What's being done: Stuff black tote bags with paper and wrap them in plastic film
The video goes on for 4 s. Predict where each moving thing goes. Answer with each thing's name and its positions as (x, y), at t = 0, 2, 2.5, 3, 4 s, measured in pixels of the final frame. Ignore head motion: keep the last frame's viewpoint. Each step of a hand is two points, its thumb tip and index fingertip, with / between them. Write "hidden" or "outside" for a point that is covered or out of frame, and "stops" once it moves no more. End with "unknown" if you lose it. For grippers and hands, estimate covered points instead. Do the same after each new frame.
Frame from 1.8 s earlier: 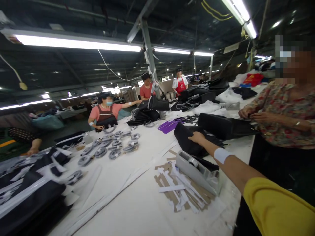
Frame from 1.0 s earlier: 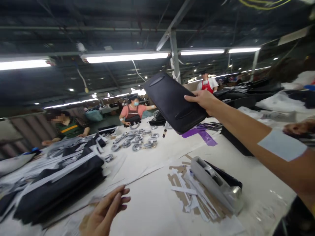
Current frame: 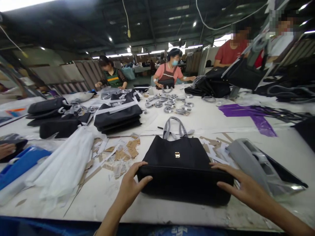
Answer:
black tote bag with wrapped handles: (181, 167) (170, 107) (187, 170) (188, 170) (183, 162)
left hand: (149, 175)/(146, 163) (152, 120)/(161, 114) (202, 179)/(206, 178) (148, 181)/(141, 161) (155, 166)/(151, 157)
right hand: (218, 182)/(212, 166) (181, 115)/(169, 116) (180, 183)/(168, 169) unknown

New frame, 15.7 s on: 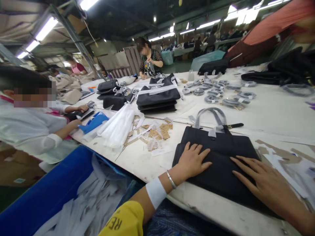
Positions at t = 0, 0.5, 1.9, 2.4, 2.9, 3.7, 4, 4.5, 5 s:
black tote bag with wrapped handles: (219, 164) (219, 164) (219, 164) (219, 164) (219, 164) (223, 172) (220, 170) (212, 160) (212, 161)
long white foam strip: hidden hidden hidden hidden (115, 84) (214, 147) hidden hidden hidden
right hand: (238, 174)/(229, 160) (221, 160)/(216, 154) (123, 128)/(125, 128) (122, 125)/(124, 127) (132, 95)/(132, 101) (248, 158)/(237, 151) (241, 150)/(233, 160) (240, 160)/(236, 157) (281, 181)/(278, 169)

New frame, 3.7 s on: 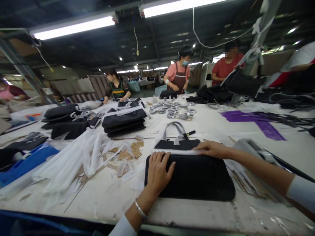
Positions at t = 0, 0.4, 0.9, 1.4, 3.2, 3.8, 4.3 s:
black tote bag with wrapped handles: (188, 172) (188, 170) (183, 165) (184, 166) (183, 166) (180, 128) (178, 158)
long white foam strip: (177, 152) hidden hidden hidden hidden (197, 106) (151, 149)
left hand: (173, 162)/(171, 152) (172, 160)/(170, 152) (152, 162)/(152, 153) unknown
right hand: (198, 153)/(192, 150) (192, 147)/(192, 159) (195, 156)/(193, 156) (218, 163)/(216, 155) unknown

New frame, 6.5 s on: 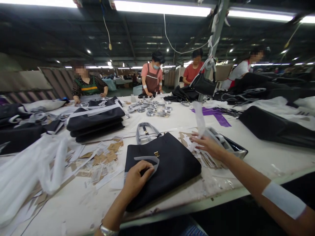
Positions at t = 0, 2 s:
right hand: (192, 138)/(190, 136) (192, 129)/(190, 129)

